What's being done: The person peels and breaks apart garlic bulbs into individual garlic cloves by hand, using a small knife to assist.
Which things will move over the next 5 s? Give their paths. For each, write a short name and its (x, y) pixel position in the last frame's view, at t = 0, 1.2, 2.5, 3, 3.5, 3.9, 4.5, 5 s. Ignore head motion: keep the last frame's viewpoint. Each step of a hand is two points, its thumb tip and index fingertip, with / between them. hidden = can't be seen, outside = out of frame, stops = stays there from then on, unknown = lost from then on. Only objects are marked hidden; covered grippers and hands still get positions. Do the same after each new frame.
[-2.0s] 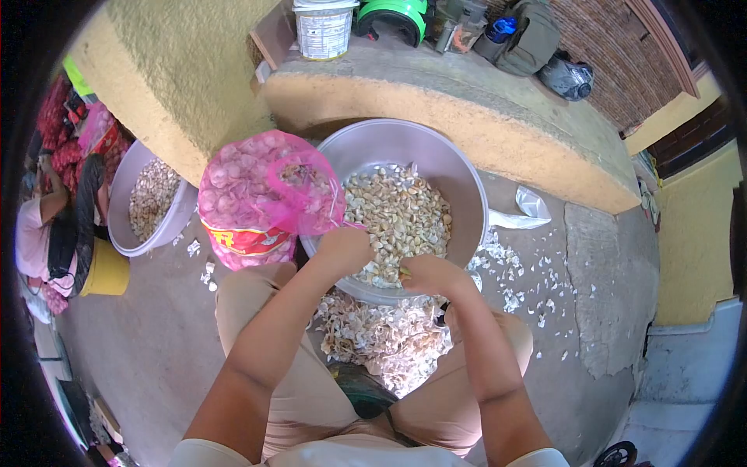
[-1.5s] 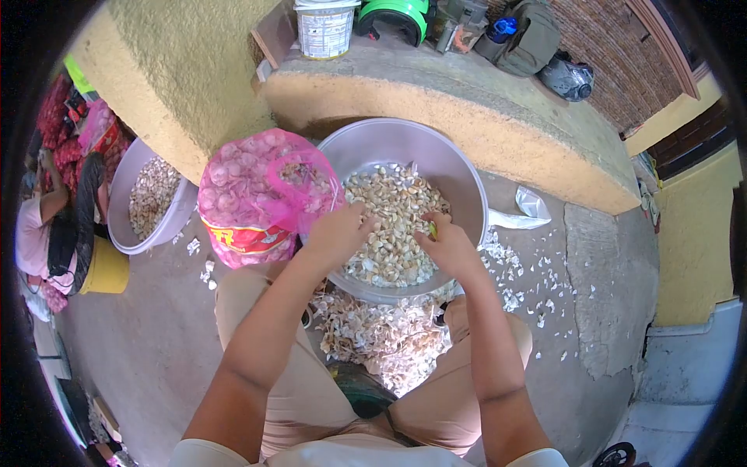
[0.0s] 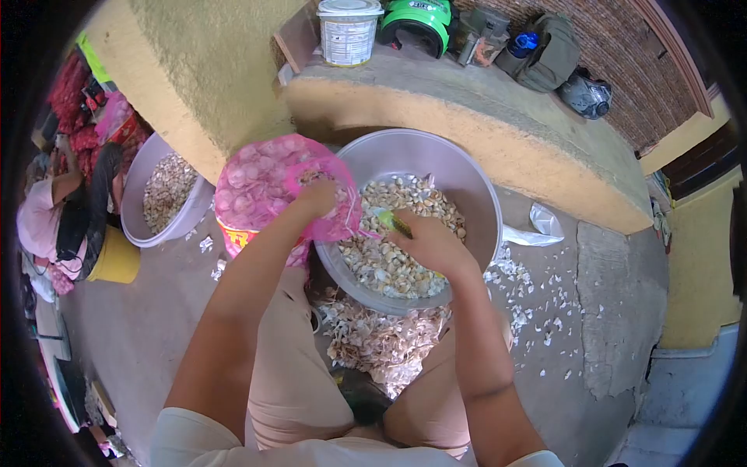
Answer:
small yellow-green knife: (394, 223) (408, 223) (402, 218) (409, 226) (418, 255) (427, 238) (440, 230) (430, 228)
white garlic bulb: hidden hidden (312, 156) (306, 180) (360, 208) (394, 221) (411, 217) (404, 207)
left hand: (333, 197)/(331, 192) (297, 153)/(292, 148) (311, 157)/(307, 153) (311, 176)/(304, 177) (367, 195)/(367, 196) (393, 201)/(402, 203) (409, 198)/(421, 196) (405, 199)/(409, 194)
right hand: (394, 236)/(397, 219) (411, 232)/(410, 214) (404, 227)/(405, 207) (406, 238)/(414, 227) (401, 248)/(397, 238) (412, 242)/(423, 238) (422, 230)/(433, 239) (412, 218)/(424, 242)

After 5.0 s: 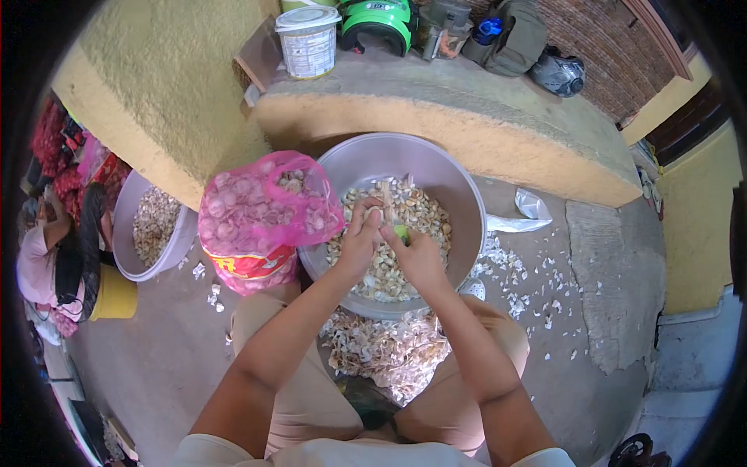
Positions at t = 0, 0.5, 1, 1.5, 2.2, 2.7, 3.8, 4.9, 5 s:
small yellow-green knife: (403, 236) (394, 237) (390, 241) (407, 231) (408, 243) (398, 286) hidden (440, 297) (402, 300)
white garlic bulb: (375, 218) (374, 226) (375, 237) (377, 214) (383, 213) (376, 222) (387, 222) (368, 227) (365, 224)
left hand: (374, 211)/(379, 205) (370, 216)/(386, 215) (370, 221)/(385, 223) (366, 195)/(382, 192) (369, 193)/(381, 198) (378, 216)/(380, 210) (384, 209)/(393, 210) (371, 200)/(382, 216) (362, 198)/(376, 211)
right hand: (382, 230)/(400, 250) (375, 237)/(404, 249) (372, 243)/(402, 246) (397, 234)/(410, 233) (385, 233)/(395, 245) (385, 227)/(378, 259) (395, 228)/(394, 258) (406, 250)/(420, 280) (383, 312)/(409, 306)

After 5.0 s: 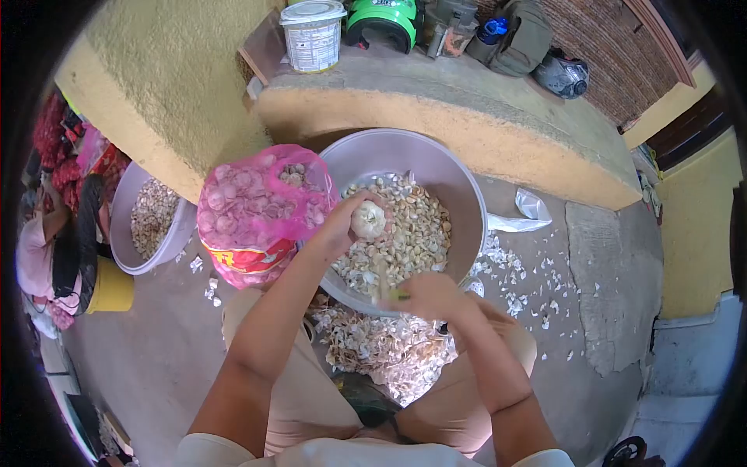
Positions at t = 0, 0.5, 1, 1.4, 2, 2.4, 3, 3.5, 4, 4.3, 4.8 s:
small yellow-green knife: (404, 297) (410, 314) (401, 248) (399, 239) (388, 304) (409, 234) (399, 234) (392, 240) (372, 314) (410, 240) (401, 235)
white garlic bulb: (368, 219) (372, 219) (377, 220) (378, 220) (362, 208) (369, 214) (374, 214) (376, 217) (363, 205) (368, 209) (378, 217)
left hand: (365, 193)/(379, 206) (366, 195)/(379, 202) (364, 203)/(377, 201) (371, 202)/(384, 206) (349, 184)/(361, 189) (357, 188)/(371, 194) (365, 193)/(377, 198) (360, 198)/(370, 202) (343, 185)/(357, 186) (357, 196)/(364, 189) (367, 205)/(375, 197)
right hand: (384, 309)/(411, 303) (375, 329)/(388, 319) (386, 239)/(387, 251) (381, 239)/(399, 250) (365, 325)/(389, 309) (391, 240)/(397, 240) (381, 232)/(393, 246) (371, 240)/(392, 251) (373, 335)/(379, 312) (391, 228)/(399, 246) (387, 224)/(394, 249)

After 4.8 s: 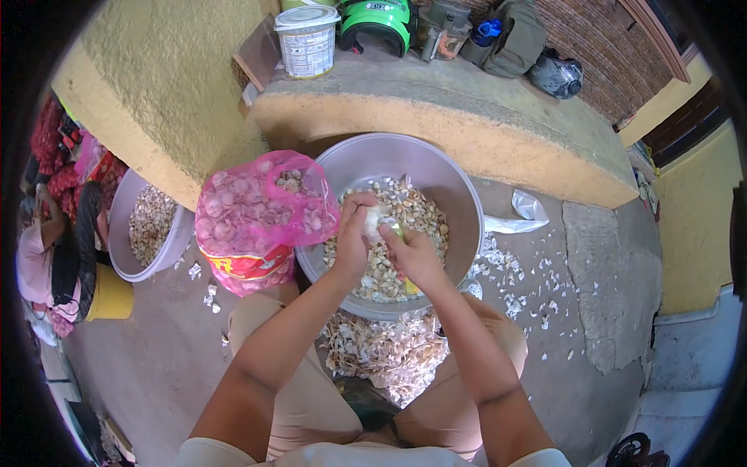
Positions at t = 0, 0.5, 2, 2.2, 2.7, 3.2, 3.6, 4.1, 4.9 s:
small yellow-green knife: (398, 239) (370, 289) (387, 234) (394, 224) (377, 327) (388, 242) (386, 237) (407, 236) (384, 294)
white garlic bulb: (375, 222) (364, 214) (361, 223) (363, 225) (344, 217) (357, 225) (360, 228) (372, 229) (363, 218)
left hand: (363, 210)/(371, 202) (351, 193)/(366, 198) (352, 197)/(357, 200) (355, 200)/(358, 202) (327, 191)/(341, 195) (343, 196)/(357, 202) (348, 198)/(360, 204) (362, 199)/(380, 208) (354, 194)/(373, 200)
right hand: (383, 229)/(390, 253) (364, 303)/(381, 296) (377, 244)/(377, 217) (390, 232)/(393, 211) (370, 338)/(356, 323) (382, 256)/(383, 217) (378, 247)/(375, 217) (396, 227)/(397, 206) (387, 291)/(392, 298)

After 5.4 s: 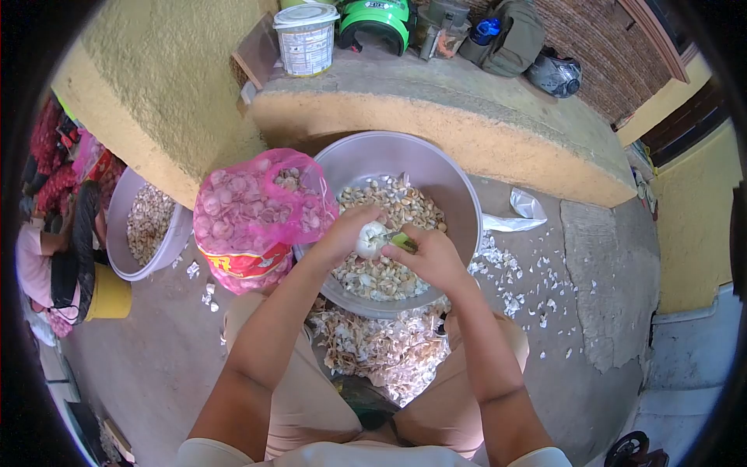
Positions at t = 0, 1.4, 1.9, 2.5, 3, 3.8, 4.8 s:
small yellow-green knife: (403, 242) (394, 254) (387, 276) (393, 273) (392, 252) (384, 260) (377, 270)
white garlic bulb: (371, 239) (370, 253) (361, 235) (356, 229) (367, 244) (360, 224) (353, 216)
left hand: (377, 209)/(387, 223) (382, 231)/(389, 247) (359, 209)/(372, 222) (357, 201)/(370, 214) (373, 221)/(380, 235) (353, 196)/(366, 208) (339, 196)/(357, 201)
right hand: (386, 253)/(404, 245) (379, 266)/(390, 261) (370, 288)/(395, 280) (381, 292)/(388, 277) (378, 263)/(397, 257) (366, 278)/(381, 265) (361, 274)/(383, 272)

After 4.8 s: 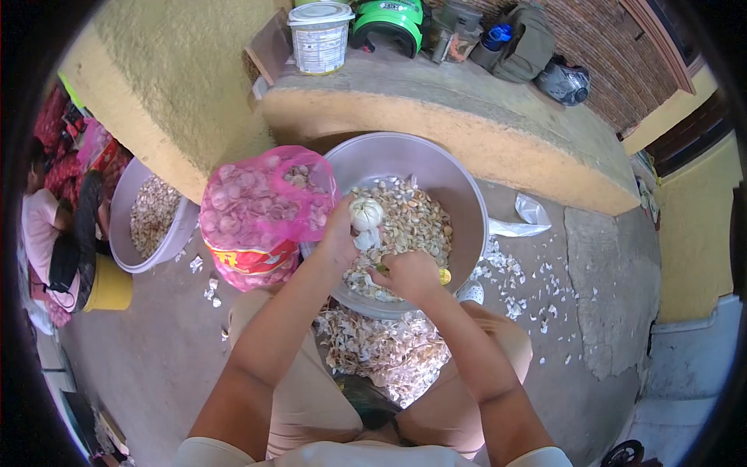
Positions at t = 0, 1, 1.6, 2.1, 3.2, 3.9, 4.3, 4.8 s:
small yellow-green knife: (388, 270) (395, 248) (399, 241) (388, 262) (412, 263) (416, 268) (429, 263) (405, 276)
white garlic bulb: (365, 215) (380, 222) (382, 223) (378, 228) (382, 239) (381, 251) (367, 239) (369, 236)
left hand: (352, 195)/(370, 201) (368, 199)/(381, 203) (366, 200)/(384, 205) (367, 206)/(379, 212) (357, 218)/(382, 220) (388, 238)/(390, 235) (360, 218)/(385, 227) (363, 211)/(378, 223)
right hand: (371, 273)/(393, 272) (383, 252)/(403, 252) (387, 245)/(404, 247) (376, 267)/(397, 266) (383, 266)/(395, 256) (387, 266)/(400, 276) (399, 266)/(403, 270) (394, 292)/(407, 280)

